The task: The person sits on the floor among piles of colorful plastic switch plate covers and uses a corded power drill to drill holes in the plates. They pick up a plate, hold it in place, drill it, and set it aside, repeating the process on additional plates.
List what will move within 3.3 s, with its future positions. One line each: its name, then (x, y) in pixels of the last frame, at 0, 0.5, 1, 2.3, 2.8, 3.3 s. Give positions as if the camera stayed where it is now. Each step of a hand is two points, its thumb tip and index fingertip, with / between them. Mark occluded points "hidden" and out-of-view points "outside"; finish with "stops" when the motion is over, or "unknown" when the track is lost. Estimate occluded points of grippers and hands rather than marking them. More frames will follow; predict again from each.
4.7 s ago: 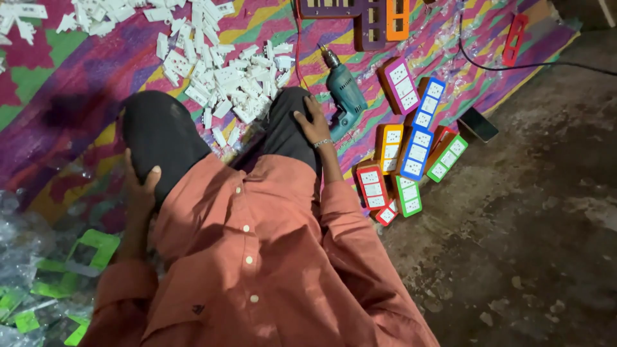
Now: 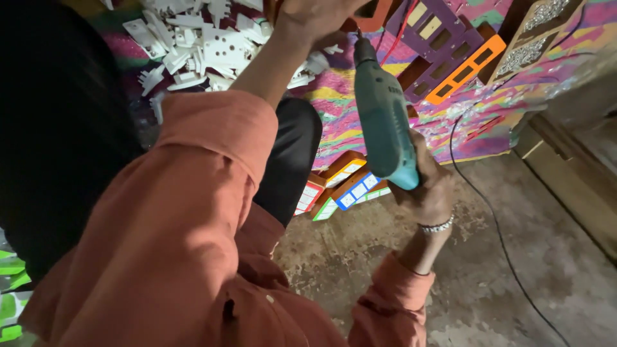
teal corded power drill: (384, 116) (435, 110) (416, 119) (411, 103) (408, 101) (411, 98)
red-brown switch plate box: hidden (361, 6) (364, 14) hidden (349, 5) (349, 2)
right hand: (392, 173)/(408, 128) (425, 172)/(441, 132) (408, 179)/(420, 154) (413, 159)/(420, 144) (406, 161)/(413, 140) (407, 159)/(414, 141)

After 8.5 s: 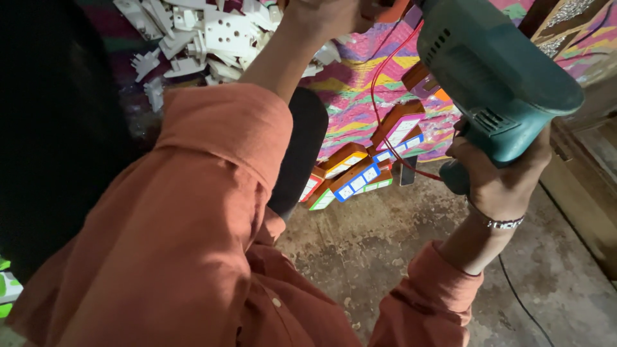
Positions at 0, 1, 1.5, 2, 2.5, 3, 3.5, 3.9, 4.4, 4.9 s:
teal corded power drill: (492, 77) (476, 101) (381, 128) (369, 117) (361, 116) (353, 118) (356, 117) stops
right hand: (461, 139)/(494, 102) (442, 175)/(490, 133) (363, 189)/(393, 161) (352, 179)/(380, 151) (350, 177)/(383, 143) (343, 178)/(389, 142) (344, 182)/(386, 142) (334, 180)/(366, 149) (331, 181)/(359, 152) (335, 179)/(362, 154)

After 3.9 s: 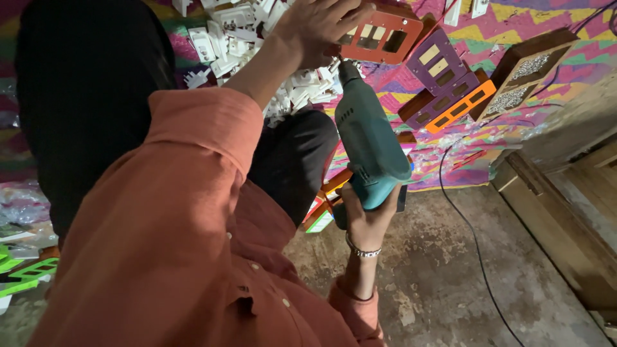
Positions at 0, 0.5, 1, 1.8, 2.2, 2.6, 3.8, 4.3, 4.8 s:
teal corded power drill: (370, 137) (369, 137) (370, 137) (367, 136) (368, 136) (364, 136) (366, 137) (403, 143) (406, 114)
left hand: (347, 40)/(365, 2) (347, 36)/(369, 3) (340, 38)/(368, 6) (340, 37)/(369, 5) (340, 42)/(372, 5) (337, 44)/(370, 5) (339, 45)/(370, 9) (341, 51)/(364, 17) (344, 52)/(368, 7)
right hand: (347, 187)/(375, 162) (345, 188)/(370, 164) (348, 186)/(372, 165) (345, 186)/(371, 166) (346, 188)/(371, 167) (339, 187)/(369, 165) (345, 187)/(368, 168) (378, 191)/(405, 168) (379, 168)/(409, 139)

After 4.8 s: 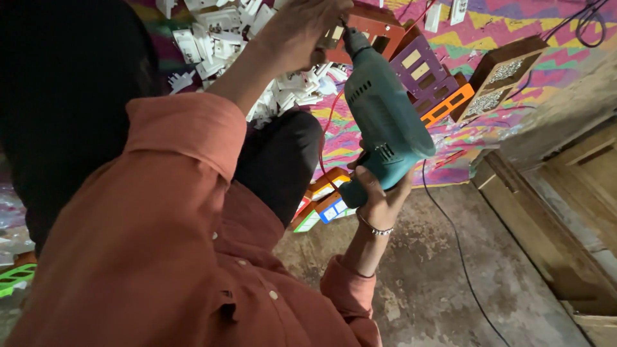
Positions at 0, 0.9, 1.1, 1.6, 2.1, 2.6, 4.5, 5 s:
teal corded power drill: (386, 116) (403, 101) (414, 91) (410, 94) (413, 93) (412, 91) (574, 154) (540, 13)
left hand: (325, 53)/(348, 8) (327, 53)/(332, 27) (321, 54)/(330, 21) (326, 55)/(334, 37) (319, 54)/(329, 38) (318, 53)/(323, 44) (293, 11)/outside outside
right hand: (360, 169)/(389, 140) (389, 158)/(417, 126) (405, 147)/(440, 113) (397, 148)/(424, 116) (399, 149)/(423, 119) (400, 148)/(426, 112) (611, 150)/outside (527, 32)/outside

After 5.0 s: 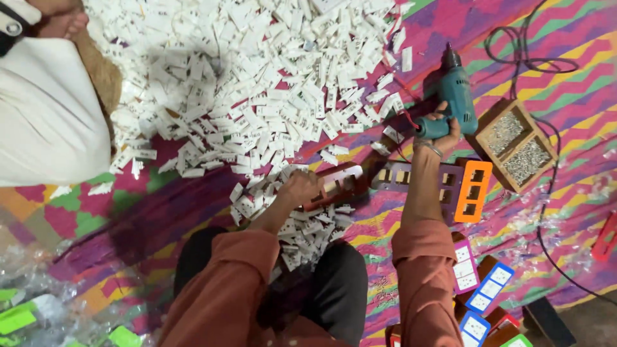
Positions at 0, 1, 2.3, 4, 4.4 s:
teal corded power drill: (457, 98) (424, 129) (424, 129) (424, 129) hidden
red-brown switch plate box: (333, 187) (331, 188) (405, 258) (403, 262) (403, 262)
left hand: (313, 183)/(314, 178) (317, 210)/(318, 175) (194, 257)/(178, 240) unknown
right hand: (464, 110)/(453, 90) (422, 190)/(405, 185) (418, 271)/(409, 255) (327, 159)/(338, 147) (350, 202)/(337, 184)

